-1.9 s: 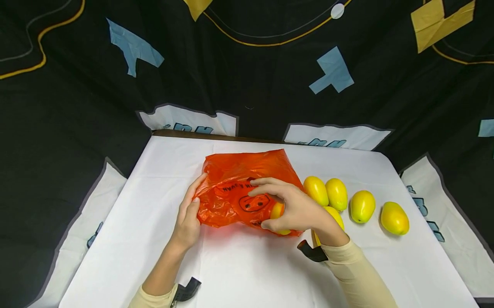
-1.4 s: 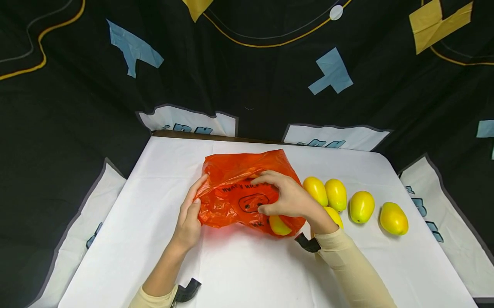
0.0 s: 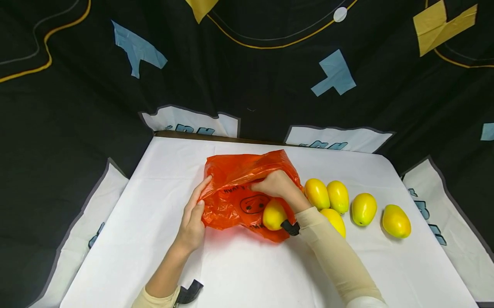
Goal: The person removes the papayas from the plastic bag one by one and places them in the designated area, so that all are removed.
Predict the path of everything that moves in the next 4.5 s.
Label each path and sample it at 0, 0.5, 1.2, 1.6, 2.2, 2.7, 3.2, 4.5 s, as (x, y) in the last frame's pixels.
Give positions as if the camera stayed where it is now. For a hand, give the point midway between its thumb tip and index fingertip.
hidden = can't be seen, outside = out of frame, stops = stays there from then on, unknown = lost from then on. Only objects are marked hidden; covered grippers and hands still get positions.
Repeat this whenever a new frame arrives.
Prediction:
large yellow papaya: (275, 215) (277, 215) (281, 224) (269, 224) (263, 209) (261, 210) (260, 214) (316, 201)
right hand: (247, 183) (251, 190) (261, 204) (252, 210) (251, 199) (250, 200) (249, 206) (308, 194)

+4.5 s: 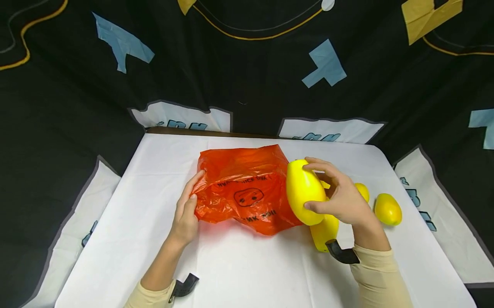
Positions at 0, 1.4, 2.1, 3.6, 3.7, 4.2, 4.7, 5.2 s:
large yellow papaya: (306, 192) (362, 228) (356, 233) stops
right hand: (299, 186) (353, 216) (345, 223) (384, 187) (384, 186) (365, 181) (326, 180) (279, 191)

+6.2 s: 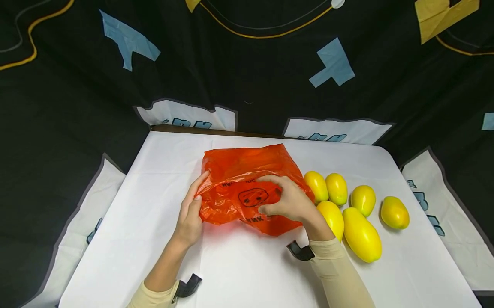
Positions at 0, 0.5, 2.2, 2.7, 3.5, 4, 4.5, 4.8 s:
large yellow papaya: hidden hidden hidden hidden (253, 190) (255, 200) (257, 206) (259, 209)
right hand: (252, 195) (257, 175) unknown

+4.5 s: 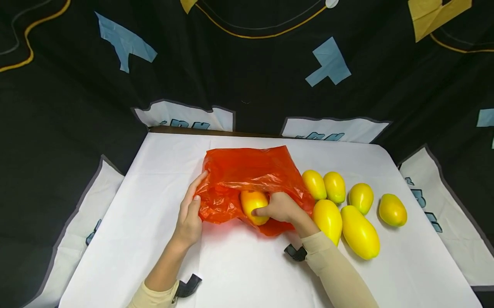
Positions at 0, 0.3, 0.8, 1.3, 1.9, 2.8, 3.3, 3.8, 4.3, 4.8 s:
large yellow papaya: (255, 205) (257, 208) (238, 219) (239, 216) (248, 217) (299, 198) (342, 195) (382, 205) (400, 223) hidden
right hand: (247, 200) (248, 204) (245, 207) (230, 217) (242, 219) (295, 201) (340, 197) (380, 205) (400, 218) unknown

